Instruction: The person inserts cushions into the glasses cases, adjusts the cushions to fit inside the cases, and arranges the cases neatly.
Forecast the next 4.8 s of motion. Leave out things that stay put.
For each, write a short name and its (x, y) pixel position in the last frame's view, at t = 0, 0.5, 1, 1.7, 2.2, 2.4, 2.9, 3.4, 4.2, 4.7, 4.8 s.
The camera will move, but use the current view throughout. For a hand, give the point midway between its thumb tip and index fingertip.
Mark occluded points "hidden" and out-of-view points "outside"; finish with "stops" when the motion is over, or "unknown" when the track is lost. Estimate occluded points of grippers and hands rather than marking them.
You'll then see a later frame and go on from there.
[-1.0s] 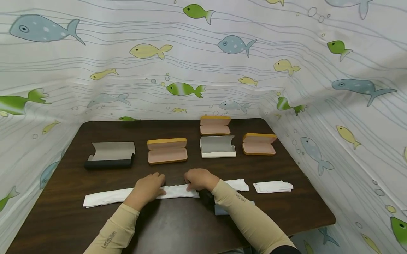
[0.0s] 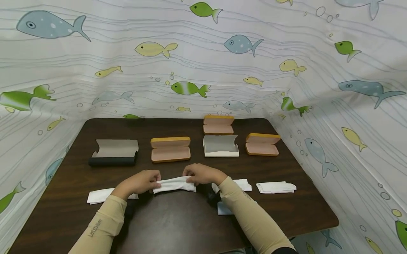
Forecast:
folded white cloth: (174, 184) (172, 171) (170, 155) stops
left hand: (156, 188) (154, 172) (152, 154) (148, 152) (151, 160) (149, 159) (151, 160) (151, 159) (144, 149) (149, 142) (149, 143)
right hand: (181, 181) (182, 169) (180, 152) (184, 146) (182, 149) (182, 149) (182, 151) (183, 152) (189, 140) (182, 139) (182, 139)

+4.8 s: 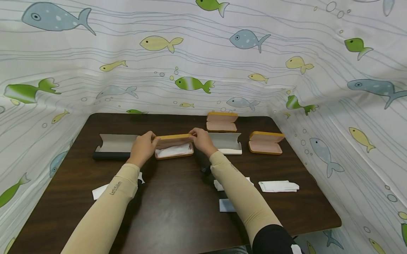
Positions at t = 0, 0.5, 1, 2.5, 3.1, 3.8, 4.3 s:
folded white cloth: (219, 186) (219, 186) (219, 186) (219, 186) (219, 186) (219, 186) (237, 181)
left hand: (153, 138) (153, 145) (153, 153) (152, 151) (158, 146) (208, 166) (219, 179)
right hand: (185, 135) (186, 143) (187, 150) (187, 147) (198, 140) (236, 161) (246, 177)

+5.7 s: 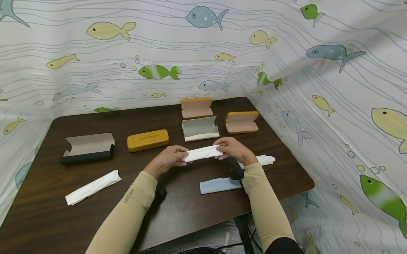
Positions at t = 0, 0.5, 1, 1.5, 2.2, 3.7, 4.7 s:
folded white cloth: (203, 153) (200, 152) (196, 141) (195, 129) (197, 126) (199, 130) (200, 132)
left hand: (185, 154) (182, 153) (178, 143) (177, 130) (176, 127) (184, 130) (183, 127)
right hand: (212, 148) (209, 148) (207, 138) (206, 129) (207, 126) (205, 124) (208, 121)

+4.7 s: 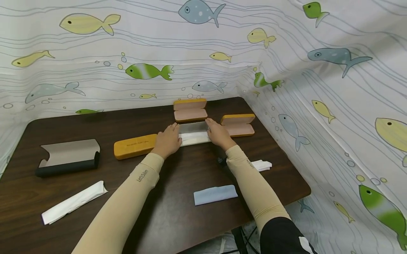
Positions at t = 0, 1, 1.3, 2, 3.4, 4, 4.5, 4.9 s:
folded light blue cloth: (216, 195) (216, 195) (216, 195) (216, 195) (214, 193) (212, 190) (208, 185) (206, 183)
left hand: (176, 131) (180, 152) (180, 152) (189, 170) (192, 196) (191, 194) (189, 189) (187, 189)
right hand: (203, 125) (205, 145) (206, 144) (214, 169) (222, 187) (216, 184) (212, 180) (211, 178)

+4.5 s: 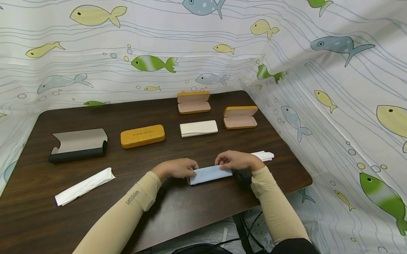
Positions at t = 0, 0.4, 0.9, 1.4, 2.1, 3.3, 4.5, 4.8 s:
folded light blue cloth: (211, 174) (209, 172) (207, 166) (207, 151) (219, 131) (234, 122) (239, 123) (238, 123)
left hand: (192, 177) (190, 176) (189, 170) (190, 151) (203, 130) (215, 119) (226, 129) (227, 131)
right hand: (215, 169) (213, 167) (213, 162) (217, 146) (230, 129) (243, 119) (250, 120) (248, 120)

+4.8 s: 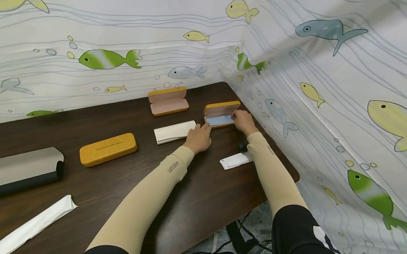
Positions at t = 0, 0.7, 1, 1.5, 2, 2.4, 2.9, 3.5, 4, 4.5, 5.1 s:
folded white cloth: (237, 160) (237, 160) (237, 160) (237, 160) (237, 160) (237, 160) (244, 161) (243, 164) (240, 163) (229, 161) (196, 159)
left hand: (208, 132) (205, 110) (206, 111) (209, 120) (210, 127) (216, 138) (227, 160) (225, 165) (223, 160) (213, 158) (182, 156)
right hand: (230, 117) (232, 101) (232, 102) (234, 112) (235, 116) (238, 117) (251, 146) (250, 155) (246, 154) (235, 152) (206, 148)

